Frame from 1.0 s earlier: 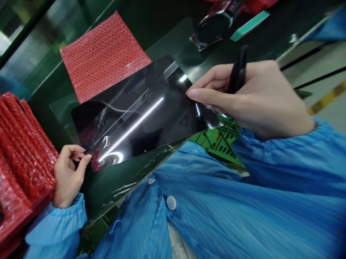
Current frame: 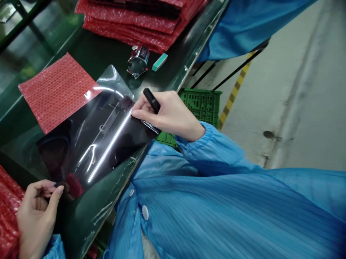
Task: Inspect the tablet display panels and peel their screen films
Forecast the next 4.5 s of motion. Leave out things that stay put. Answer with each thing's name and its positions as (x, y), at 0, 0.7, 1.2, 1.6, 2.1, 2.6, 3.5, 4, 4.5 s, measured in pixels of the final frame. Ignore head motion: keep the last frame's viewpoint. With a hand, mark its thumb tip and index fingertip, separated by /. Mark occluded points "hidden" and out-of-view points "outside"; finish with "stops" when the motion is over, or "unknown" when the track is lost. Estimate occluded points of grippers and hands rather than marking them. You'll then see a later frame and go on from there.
glossy black tablet display panel: (95, 147) (95, 147) (95, 147) (102, 143) (97, 151) hidden hidden hidden (86, 134)
clear screen film: (93, 144) (100, 143) (97, 145) (101, 141) (93, 147) (155, 57) hidden hidden (89, 129)
red bubble wrap sheet: (57, 91) (57, 91) (57, 91) (57, 91) (57, 91) (57, 91) (89, 147) (56, 155) (96, 160)
black pen-like tool: (152, 101) (149, 108) (127, 125) (124, 110) (125, 95) hidden hidden hidden (41, 45)
left hand: (63, 189)/(53, 184) (59, 184)/(42, 182) (123, 177)/(115, 148) (53, 154)/(37, 145) (34, 156)/(27, 148) (55, 151)/(53, 140) (71, 162)/(65, 162) (53, 162)/(52, 162) (53, 164)/(63, 169)
right hand: (133, 115)/(134, 117) (132, 116)/(137, 106) (128, 124)/(114, 122) (117, 116)/(114, 106) (106, 113)/(106, 113) unknown

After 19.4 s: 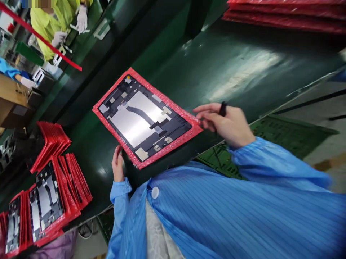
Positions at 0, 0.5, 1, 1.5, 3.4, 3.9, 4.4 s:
black pen-like tool: (222, 112) (214, 161) hidden hidden hidden hidden (141, 63)
small shiny black tape dispenser: hidden (138, 172) (174, 160) (201, 128) (189, 118) stops
left hand: (123, 155)/(121, 147) (145, 171)/(138, 163) (178, 170)/(173, 152) (192, 159)/(189, 139) unknown
right hand: (198, 117)/(189, 115) (184, 159)/(177, 156) (165, 167)/(167, 154) (189, 130)/(189, 122) unknown

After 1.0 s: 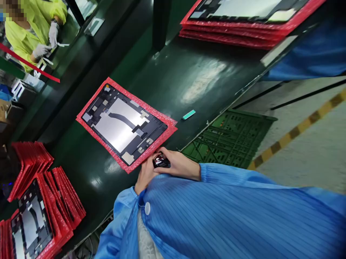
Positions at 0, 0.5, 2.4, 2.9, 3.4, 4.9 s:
black pen-like tool: hidden hidden hidden hidden (117, 75) (145, 73)
small shiny black tape dispenser: (161, 161) (179, 128) (167, 120) (167, 120) (167, 120) hidden
tablet display panel with silver and black back: (123, 124) (123, 124) (123, 124) (123, 124) (123, 124) (137, 135)
left hand: (165, 170)/(159, 153) (175, 158)/(170, 139) unknown
right hand: (154, 169)/(154, 156) (170, 131)/(169, 123) unknown

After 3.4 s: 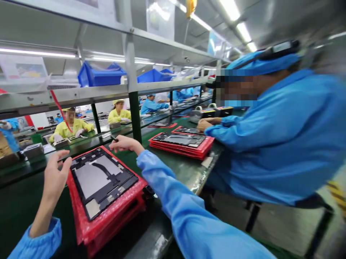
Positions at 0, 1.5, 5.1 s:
black pen-like tool: (115, 139) (125, 131) (143, 189)
tablet display panel with silver and black back: (101, 180) (112, 170) (118, 215)
left hand: (69, 159)/(67, 154) (62, 154)/(78, 155) (86, 183)/(78, 195)
right hand: (110, 147)/(114, 151) (113, 141)/(121, 142) (126, 196)/(121, 184)

